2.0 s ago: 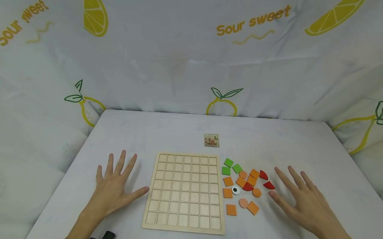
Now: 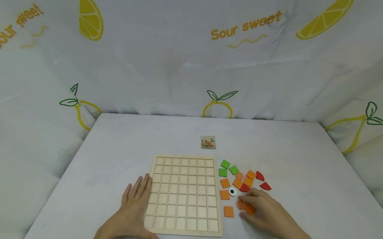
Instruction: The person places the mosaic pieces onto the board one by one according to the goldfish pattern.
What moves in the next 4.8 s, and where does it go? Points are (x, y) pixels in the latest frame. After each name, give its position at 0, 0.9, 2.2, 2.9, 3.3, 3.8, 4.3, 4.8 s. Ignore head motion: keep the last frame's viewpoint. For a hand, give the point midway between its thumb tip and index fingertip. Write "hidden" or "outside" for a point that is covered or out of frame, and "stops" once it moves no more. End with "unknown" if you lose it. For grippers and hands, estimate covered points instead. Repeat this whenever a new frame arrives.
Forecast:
wooden grid board: (183, 194) (183, 194) (188, 187) stops
peach round tile: (241, 204) (230, 199) (175, 181) (167, 182) (160, 189) stops
left hand: (160, 208) (161, 206) (168, 199) (166, 192) (167, 187) (168, 185) stops
right hand: (244, 211) (234, 203) (180, 188) (171, 187) (166, 192) stops

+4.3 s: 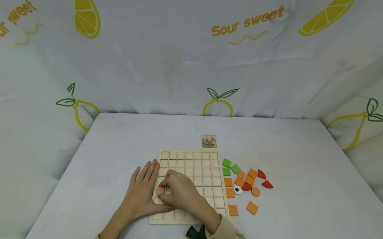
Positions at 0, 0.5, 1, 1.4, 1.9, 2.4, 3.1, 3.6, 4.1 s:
right hand: (165, 194) (165, 194) (166, 194) (166, 193) (180, 187) (228, 184) (257, 194) stops

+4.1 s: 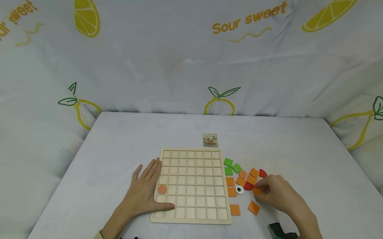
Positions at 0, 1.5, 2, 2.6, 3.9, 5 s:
orange round tile: (257, 190) (240, 177) (221, 175) (194, 174) (165, 170) (165, 170)
right hand: (260, 194) (240, 180) (223, 178) (196, 177) (167, 172) (167, 172)

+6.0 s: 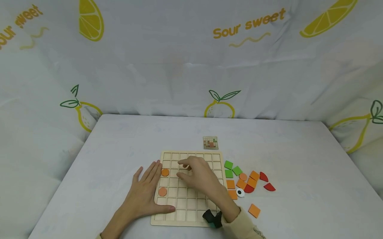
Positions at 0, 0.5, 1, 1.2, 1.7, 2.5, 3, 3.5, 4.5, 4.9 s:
peach round tile: (243, 177) (243, 177) (243, 177) (243, 176) (244, 176) (243, 175) (244, 173) (245, 174) (220, 176) (207, 180)
right hand: (182, 170) (212, 167) (237, 170) (242, 171) (247, 176) (246, 177) (247, 177) (247, 177) (221, 179) (209, 183)

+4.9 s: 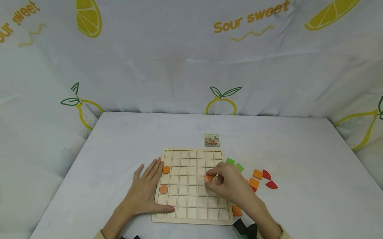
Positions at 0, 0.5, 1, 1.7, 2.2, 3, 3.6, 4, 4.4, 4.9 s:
peach round tile: (208, 179) (190, 188) (176, 196) (172, 199) stops
right hand: (210, 181) (192, 190) (178, 198) (173, 204) (174, 205) (173, 204) (194, 193) (226, 189) (244, 190) (251, 194)

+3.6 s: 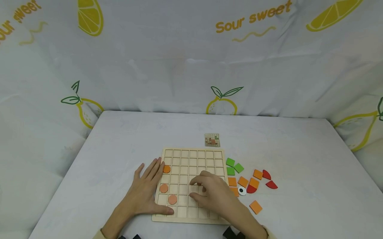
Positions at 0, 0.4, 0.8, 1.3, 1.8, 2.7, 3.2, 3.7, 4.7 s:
red quarter-circle tile: (251, 189) (251, 189) (251, 189) (252, 190) (254, 190) (255, 191) (254, 190) (248, 189) (210, 190)
right hand: (195, 193) (226, 188) (244, 190) (251, 194) (254, 195) (258, 195) (256, 194) (249, 194) (213, 196)

